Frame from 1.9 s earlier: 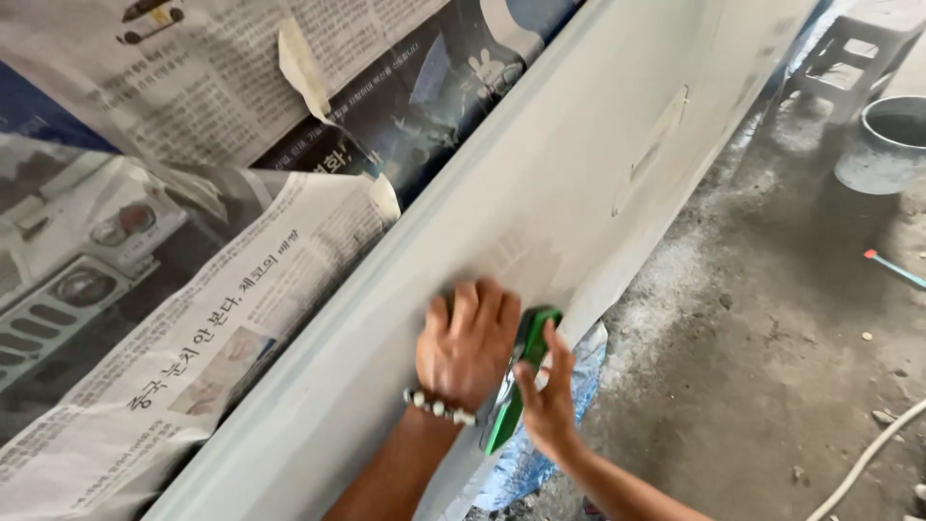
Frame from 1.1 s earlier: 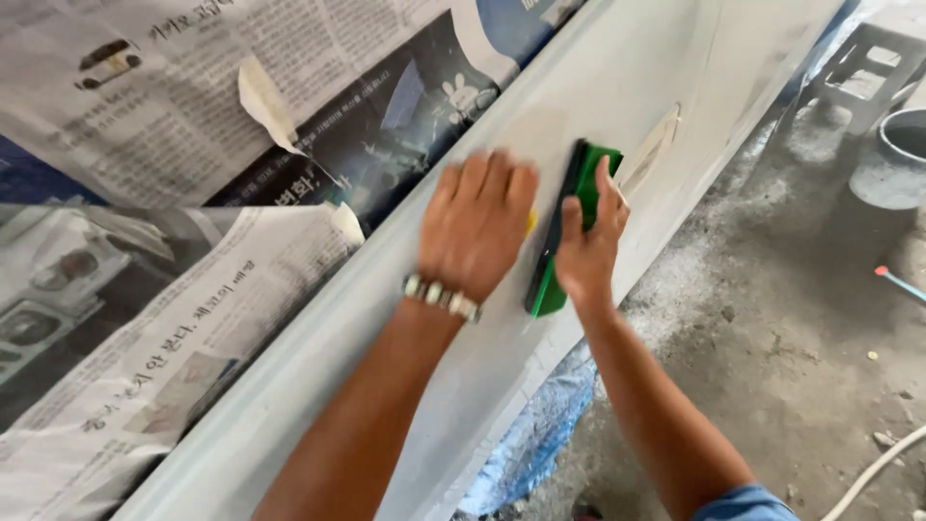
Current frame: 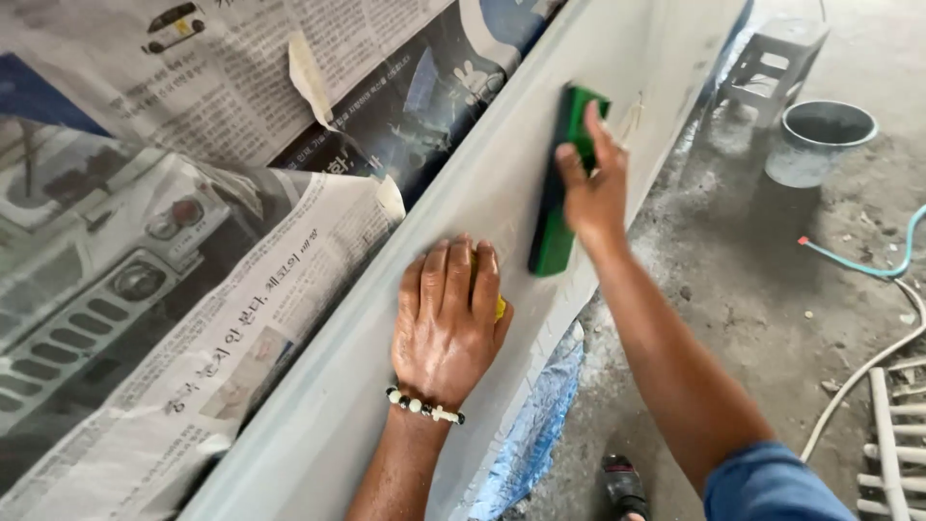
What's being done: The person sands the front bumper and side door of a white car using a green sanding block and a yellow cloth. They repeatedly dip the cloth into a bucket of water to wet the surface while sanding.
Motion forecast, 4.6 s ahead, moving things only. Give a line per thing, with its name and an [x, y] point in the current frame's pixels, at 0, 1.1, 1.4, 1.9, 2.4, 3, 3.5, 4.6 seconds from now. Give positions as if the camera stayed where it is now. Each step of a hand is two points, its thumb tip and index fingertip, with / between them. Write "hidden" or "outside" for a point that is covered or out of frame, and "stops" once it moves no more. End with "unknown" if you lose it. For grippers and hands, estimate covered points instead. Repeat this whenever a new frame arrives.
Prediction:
green sanding block: [566, 181] [563, 226] [542, 266] [561, 259] [543, 298] [549, 286] [555, 277] [543, 332]
yellow cloth: [483, 297] [537, 130] hidden hidden hidden hidden hidden hidden
left hand: [493, 294]/[480, 242] [556, 148]/[566, 107] [542, 196]/[553, 148] [543, 222]/[549, 181] [546, 241]/[548, 203] [544, 268]/[555, 221] [561, 247]/[557, 212] [572, 267]/[566, 243]
right hand: [551, 165]/[578, 119] [558, 205]/[580, 169] [539, 247]/[558, 210] [560, 245]/[581, 223] [555, 275]/[572, 255] [550, 267]/[563, 251] [564, 257]/[580, 241] [541, 294]/[562, 285]

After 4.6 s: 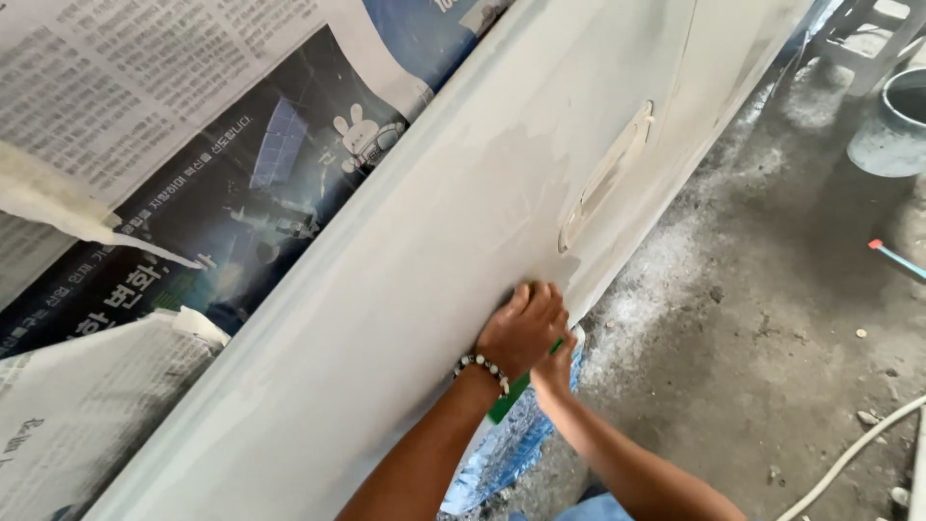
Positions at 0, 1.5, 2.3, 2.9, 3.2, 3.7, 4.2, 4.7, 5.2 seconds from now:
green sanding block: [521, 379] [536, 357] [564, 318] [550, 241] [576, 234] [599, 175] [569, 182] [531, 244] [581, 194]
yellow cloth: hidden [510, 404] [549, 347] [477, 260] [588, 112] [521, 197] [491, 273] [500, 301] [499, 315]
left hand: [552, 329]/[549, 301] [511, 425]/[525, 401] [552, 367]/[560, 331] [471, 253]/[470, 229] [588, 100]/[586, 78] [519, 184]/[522, 152] [484, 256]/[481, 231] [498, 316]/[496, 262] [495, 302]/[493, 275]
right hand: [525, 337]/[554, 327] [542, 349]/[564, 333] [566, 312]/[590, 292] [536, 238]/[579, 175] [564, 211]/[612, 153] [576, 158]/[626, 99] [556, 159]/[593, 105] [530, 214]/[562, 157] [573, 171]/[617, 121]

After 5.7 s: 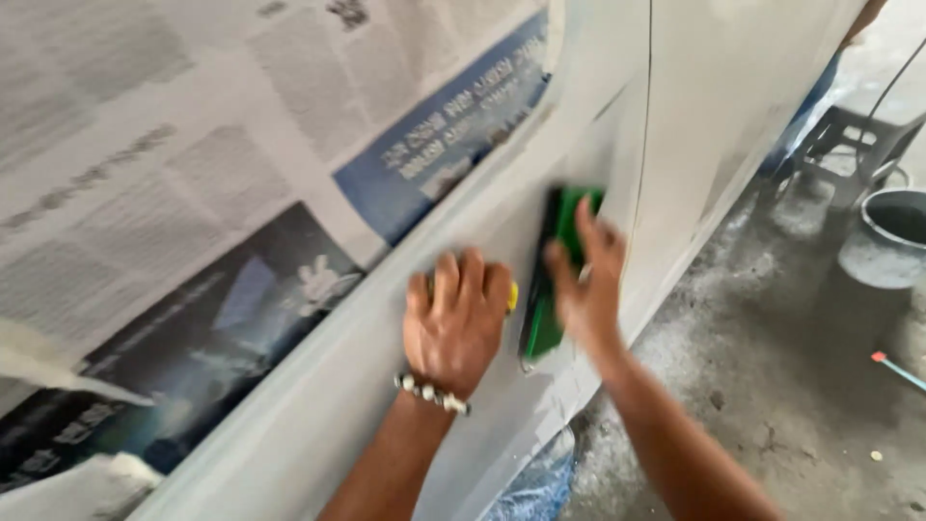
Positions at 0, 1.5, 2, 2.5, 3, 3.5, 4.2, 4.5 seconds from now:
green sanding block: [558, 272] [616, 260] [611, 260] [603, 269] [613, 182] [572, 255] [560, 321] [564, 302]
yellow cloth: [495, 294] [576, 177] [586, 180] [595, 183] [529, 222] [521, 227] [532, 228] [537, 227]
left hand: [492, 283]/[490, 278] [587, 228]/[598, 184] [636, 131]/[625, 127] [610, 201]/[611, 181] [536, 239]/[541, 187] [531, 236]/[536, 192] [536, 226]/[542, 193] [538, 220]/[543, 191]
right hand: [557, 247]/[589, 201] [602, 241]/[632, 203] [596, 248]/[623, 212] [592, 246]/[621, 209] [605, 159]/[635, 122] [553, 252]/[583, 212] [547, 317]/[574, 280] [560, 280]/[588, 243]

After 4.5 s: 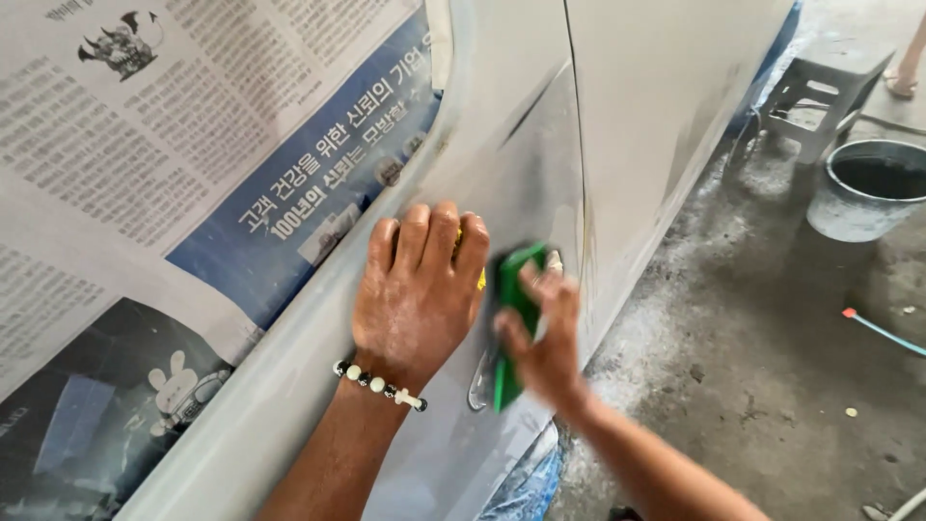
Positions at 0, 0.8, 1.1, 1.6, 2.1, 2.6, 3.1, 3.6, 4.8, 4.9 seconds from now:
green sanding block: [517, 327] [596, 281] [595, 276] [589, 261] [600, 278] [594, 272] [595, 284] [536, 365] [478, 444] [515, 408]
yellow cloth: [463, 258] [513, 229] [514, 213] [524, 215] [535, 227] [534, 244] [533, 241] [530, 291] [433, 454] [444, 463]
left hand: [465, 247]/[464, 214] [532, 236]/[537, 200] [543, 234]/[550, 197] [553, 236]/[558, 202] [561, 259]/[566, 230] [563, 263]/[566, 237] [558, 267]/[565, 240] [540, 305]/[544, 276] [451, 469]/[451, 434] [457, 467]/[458, 433]
right hand: [511, 300]/[538, 256] [577, 277]/[598, 244] [578, 288]/[593, 257] [571, 270]/[584, 238] [582, 289]/[611, 255] [584, 264]/[610, 225] [577, 279]/[606, 244] [548, 336]/[578, 308] [505, 397]/[534, 371] [534, 365]/[558, 348]

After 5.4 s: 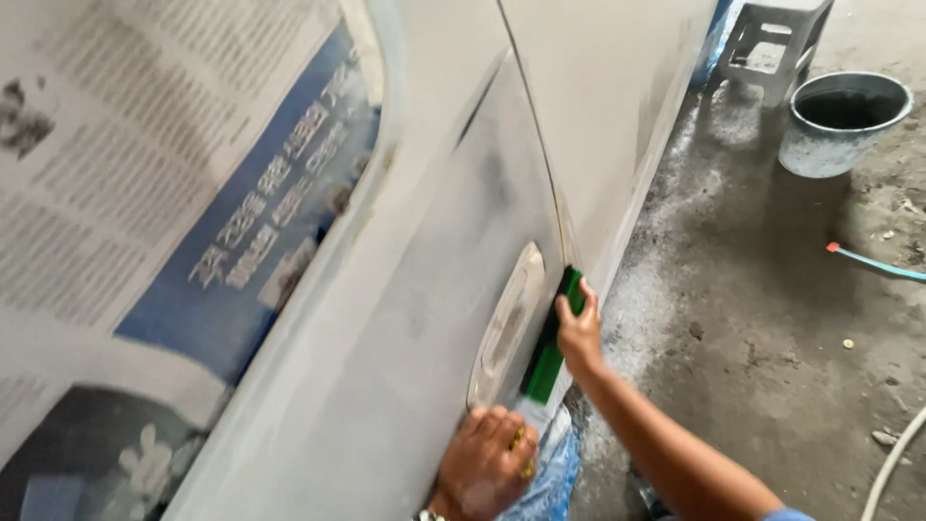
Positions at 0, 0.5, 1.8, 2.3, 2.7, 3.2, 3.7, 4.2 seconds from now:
green sanding block: [553, 336] [546, 345] [512, 424] [532, 413] [535, 423] [524, 409] [565, 325] [563, 324]
yellow cloth: [517, 452] [517, 442] [501, 498] [507, 496] [511, 502] [513, 485] [567, 371] [540, 326]
left hand: [534, 456]/[533, 428] [532, 441]/[529, 420] [518, 503]/[513, 472] [522, 506]/[516, 474] [524, 501]/[518, 471] [530, 490]/[526, 464] [573, 364]/[571, 359] [567, 346]/[575, 310]
right hand: [559, 303]/[577, 286] [556, 308]/[575, 284] [515, 414]/[538, 383] [531, 392]/[551, 371] [535, 402]/[558, 387] [528, 386]/[551, 361] [557, 320]/[576, 301] [540, 355]/[556, 326]

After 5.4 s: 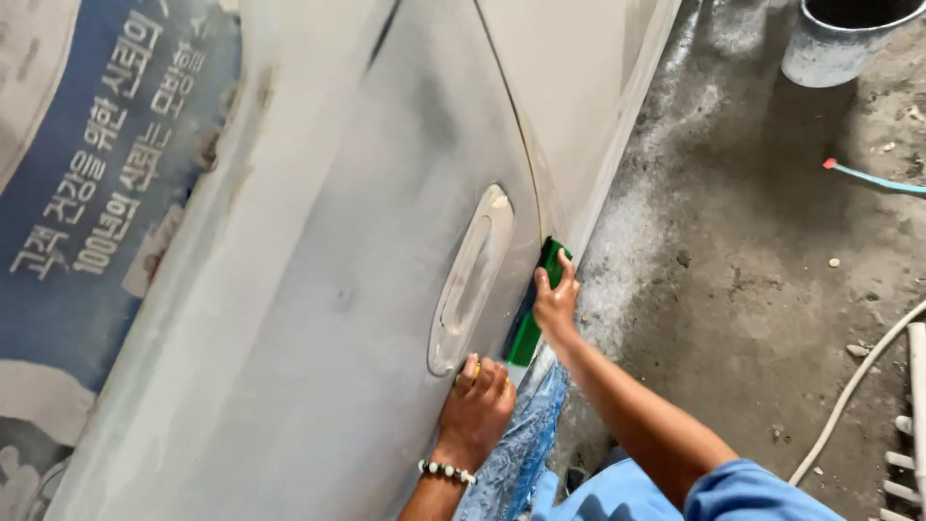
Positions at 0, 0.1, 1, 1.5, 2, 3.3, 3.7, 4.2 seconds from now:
green sanding block: [537, 304] [522, 337] [516, 366] [525, 346] [534, 332] [536, 361] [538, 377] [525, 397]
yellow cloth: [476, 376] [485, 392] [482, 423] [497, 398] [507, 383] [510, 434] [508, 442] [510, 450]
left hand: [506, 397]/[503, 387] [505, 407]/[502, 397] [501, 447]/[493, 434] [520, 422]/[511, 413] [527, 402]/[518, 391] [529, 436]/[515, 435] [526, 452]/[513, 451] [528, 457]/[516, 453]
right hand: [538, 281]/[560, 262] [526, 311]/[547, 290] [514, 341]/[540, 321] [529, 323]/[549, 305] [539, 299]/[559, 281] [540, 330]/[556, 319] [543, 346]/[559, 337] [529, 380]/[544, 368]

